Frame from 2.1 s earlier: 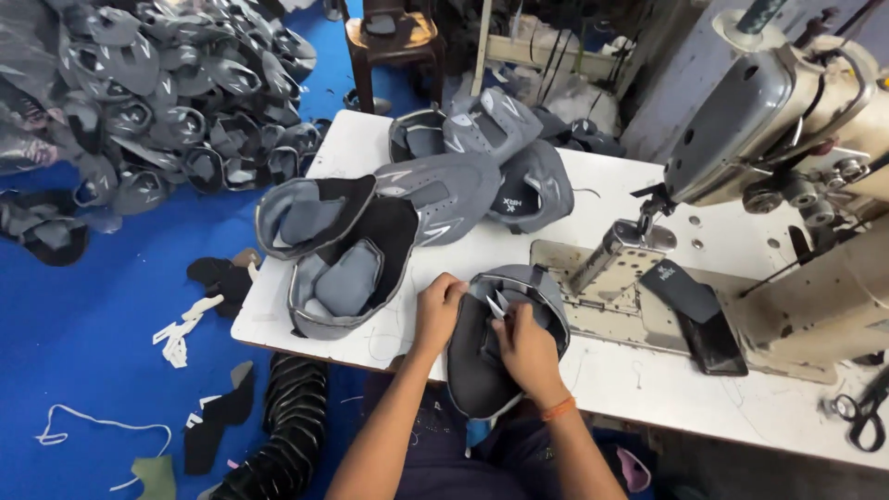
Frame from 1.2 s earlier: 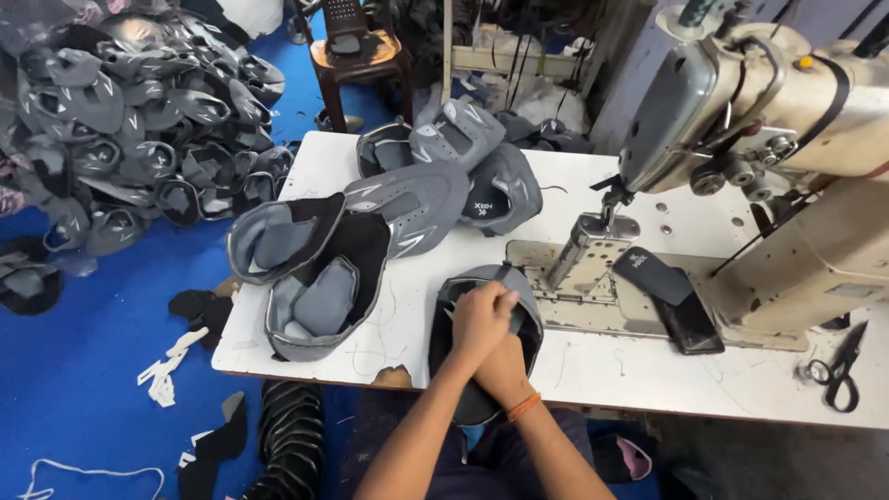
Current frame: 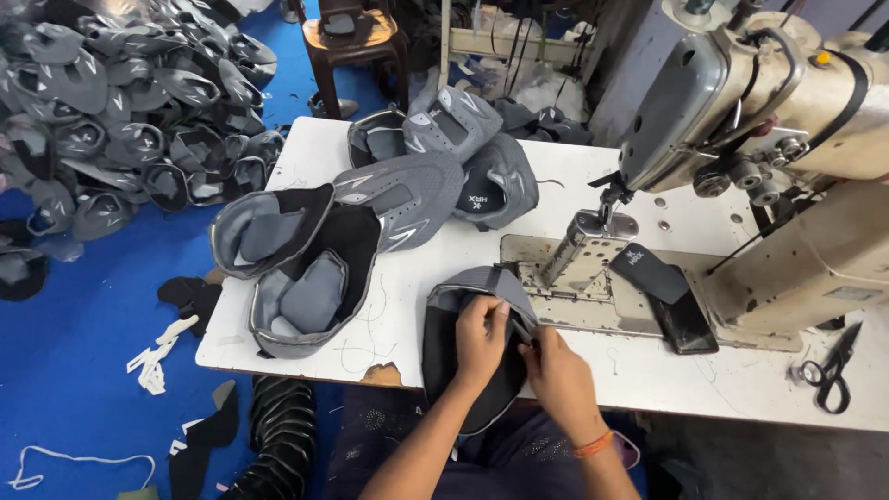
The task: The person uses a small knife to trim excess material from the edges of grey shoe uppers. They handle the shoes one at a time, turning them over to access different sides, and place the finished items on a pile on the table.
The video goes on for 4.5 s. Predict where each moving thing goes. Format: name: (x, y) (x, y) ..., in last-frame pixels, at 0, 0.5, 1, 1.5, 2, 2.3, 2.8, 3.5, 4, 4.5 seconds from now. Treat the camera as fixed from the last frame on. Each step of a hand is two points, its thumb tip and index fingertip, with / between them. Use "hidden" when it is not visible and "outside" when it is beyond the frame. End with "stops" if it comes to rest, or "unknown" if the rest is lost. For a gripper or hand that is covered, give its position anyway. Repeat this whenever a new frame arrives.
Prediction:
small red-handled thread snips: (524, 333) (513, 312) (545, 301) (550, 372) (547, 384) (519, 367) (532, 368) (535, 355) (530, 352) (547, 356)
grey shoe upper with black lining: (475, 344) (470, 343) (461, 349) (462, 349) (467, 345) (465, 343) (471, 349) (481, 342) (476, 342) (526, 380)
left hand: (506, 304)/(502, 307) (497, 310)/(491, 314) (457, 313)/(455, 315) (519, 384)/(523, 340) (505, 359)/(507, 357) (495, 351)/(491, 352) (434, 329)/(429, 304) (476, 344)/(456, 303) (449, 388)/(471, 372) (490, 403)/(487, 375)
right hand: (523, 345)/(541, 338) (527, 326)/(534, 318) (530, 316)/(546, 315) (537, 360)/(536, 352) (527, 387)/(538, 370) (519, 380)/(532, 369) (515, 371)/(537, 364) (523, 357)/(539, 351) (512, 352)/(529, 347) (575, 335)/(564, 322)

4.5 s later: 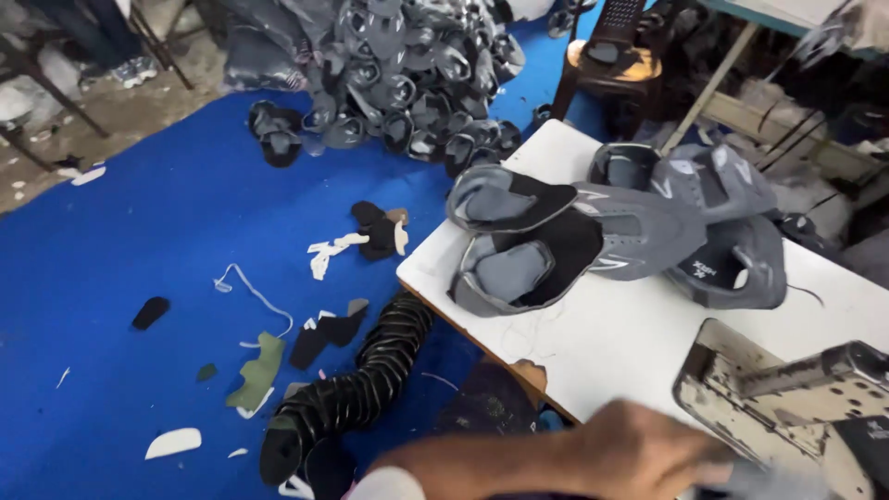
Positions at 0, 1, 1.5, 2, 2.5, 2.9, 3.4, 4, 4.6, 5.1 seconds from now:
small red-handled thread snips: (759, 472) outside (682, 407) (574, 317) (577, 335) (543, 317) hidden hidden outside (697, 460)
grey shoe upper with black lining: (525, 267) (555, 309) (528, 302) (507, 335) (483, 367) (470, 373) (479, 388) (487, 398) (641, 441) (685, 372)
left hand: (697, 478)/(702, 449) (575, 378)/(582, 320) (510, 310)/(514, 297) (482, 351)/(488, 336) (441, 354)/(460, 333) (415, 359)/(441, 334) (422, 379)/(447, 346) (433, 397)/(462, 363) (666, 419)/(693, 409) (645, 404)/(658, 373)
right hand: (783, 470)/(772, 447) (789, 485)/(776, 472) (706, 426)/(707, 423) (576, 326)/(593, 316) (577, 345)/(595, 329) (539, 338)/(557, 329) (531, 331)/(546, 310) (538, 347)/(557, 326) (714, 482)/(725, 454) (688, 450)/(701, 459)

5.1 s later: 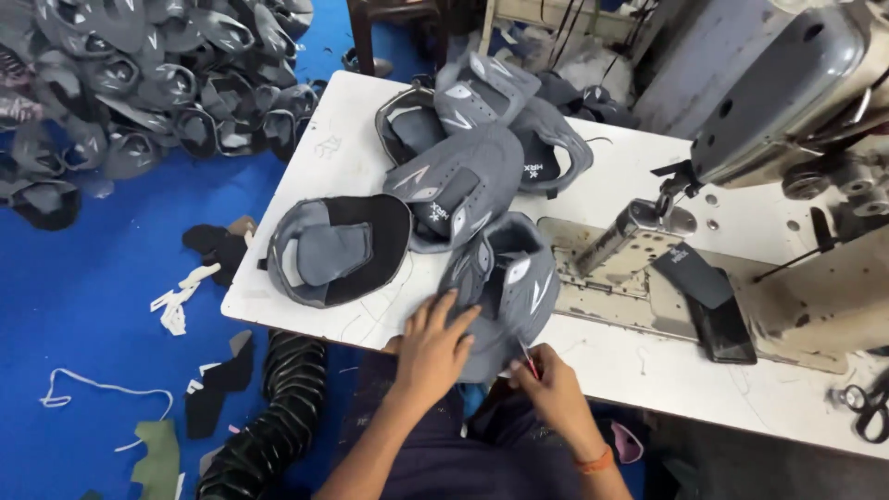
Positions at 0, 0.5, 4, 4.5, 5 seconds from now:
small red-handled thread snips: (529, 361) (529, 344) hidden (568, 329) (559, 314)
grey shoe upper with black lining: (497, 294) (498, 291) (517, 283) (511, 298) (508, 308)
left hand: (473, 338)/(474, 306) (498, 322)/(493, 312) (444, 295)/(446, 278) (469, 315)/(455, 285) (493, 322)/(492, 308)
right hand: (521, 357)/(533, 358) (522, 357)/(540, 343) (539, 317)/(549, 297) (557, 331)/(562, 318) (550, 326)/(557, 314)

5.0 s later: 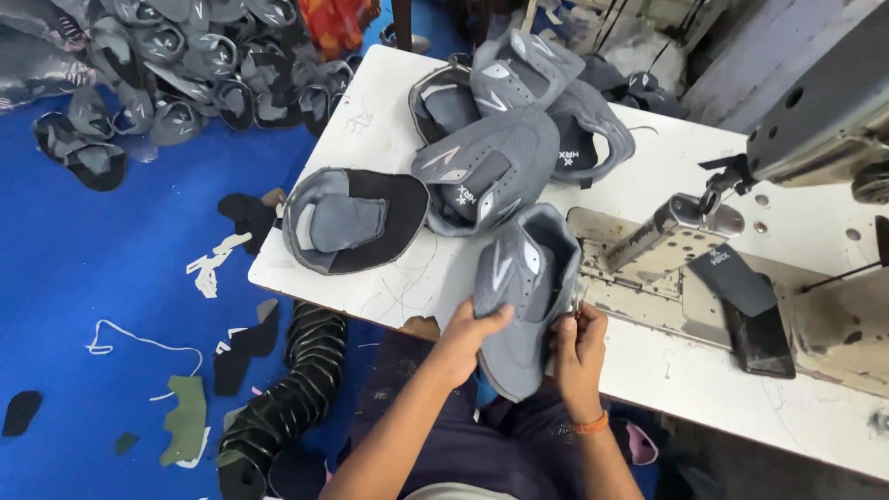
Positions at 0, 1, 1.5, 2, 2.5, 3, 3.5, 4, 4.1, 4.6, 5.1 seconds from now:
small red-handled thread snips: (576, 308) (601, 337) (560, 343) (519, 348) (514, 346) (510, 344) (500, 330) (496, 331) (498, 330) (499, 325) (602, 338)
grey shoe upper with black lining: (525, 299) (521, 311) (516, 305) stops
left hand: (509, 311)/(509, 298) (542, 387)/(546, 345) (490, 339)/(497, 333) (499, 329)/(494, 328) (499, 322)/(493, 322) (498, 322)/(492, 323) (483, 302)/(482, 307) (486, 310)/(482, 313) (487, 313)/(482, 316) (470, 321)/(469, 321) (454, 337)/(456, 321)
right hand: (567, 319)/(574, 308) (579, 324)/(595, 315) (560, 349)/(552, 333) (514, 363)/(537, 350) (517, 365)/(535, 357) (514, 357)/(530, 355) (501, 346)/(521, 333) (496, 343)/(515, 335) (497, 340)/(515, 337) (499, 341)/(515, 335) (568, 329)/(601, 322)

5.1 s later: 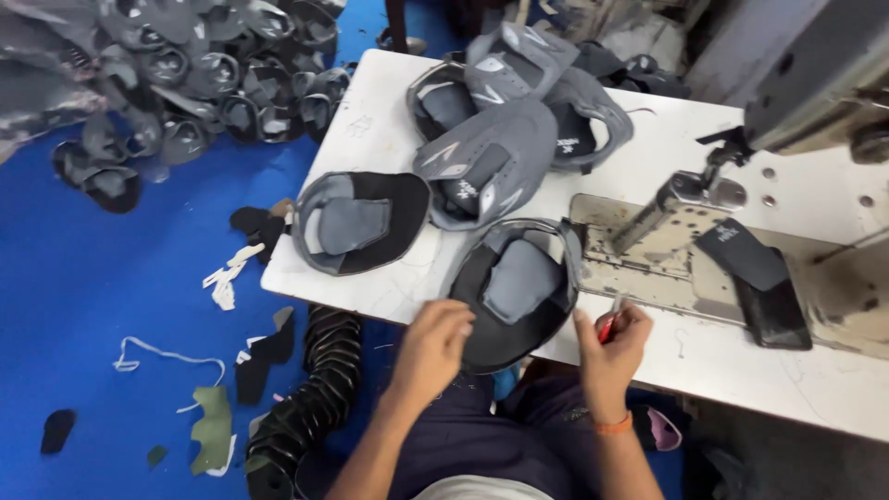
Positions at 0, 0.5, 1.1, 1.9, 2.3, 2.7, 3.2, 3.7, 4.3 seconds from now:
small red-handled thread snips: (608, 321) (624, 303) (632, 303) (627, 309) (628, 312) (621, 317) (620, 316) (615, 325) (568, 347)
grey shoe upper with black lining: (514, 292) (507, 294) (529, 319) (524, 317) (523, 321) (526, 317) (529, 319) (522, 313) (518, 308)
left hand: (458, 325)/(460, 310) (579, 290)/(564, 283) (455, 320)/(458, 311) (596, 337)/(592, 323) (539, 320)/(540, 322) (589, 339)/(587, 333) (561, 323)/(555, 313) (547, 329)/(557, 325) (554, 324)/(554, 323)
right hand: (574, 313)/(607, 305) (601, 301)/(604, 296) (601, 306)/(621, 282) (595, 310)/(612, 288) (593, 311)/(610, 290) (586, 314)/(609, 292) (587, 312)/(607, 292) (581, 316)/(607, 295) (565, 362)/(587, 343)

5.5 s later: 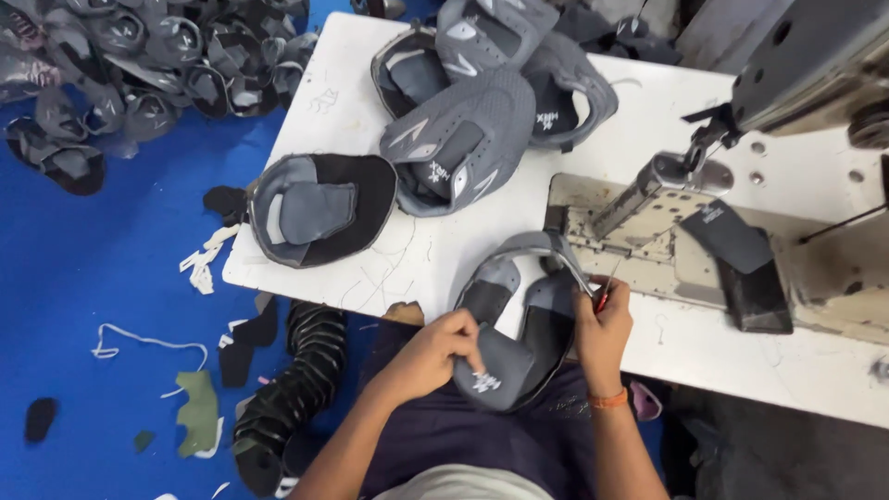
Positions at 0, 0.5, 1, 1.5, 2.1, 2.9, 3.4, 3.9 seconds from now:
small red-handled thread snips: (603, 294) (639, 293) (634, 294) (629, 295) (608, 284) (570, 264) (579, 287) (560, 298)
grey shoe upper with black lining: (520, 322) (562, 306) (295, 54) hidden hidden hidden hidden hidden
grey shoe upper with black lining: (321, 208) (321, 208) (321, 208) (300, 211) (283, 272) (447, 262) (494, 309) (507, 268)
left hand: (458, 363)/(478, 369) (497, 390)/(510, 380) (181, 86)/(186, 92) (290, 265)/(293, 255) (269, 298)/(266, 291) (471, 333)/(466, 317) (526, 376)/(530, 362) (519, 296)/(525, 287)
right hand: (580, 287)/(593, 280) (618, 299)/(628, 300) (627, 279)/(616, 276) (611, 295)/(598, 288) (396, 239)/(405, 222) (551, 278)/(550, 265) (554, 288)/(582, 274) (554, 307)/(566, 295)

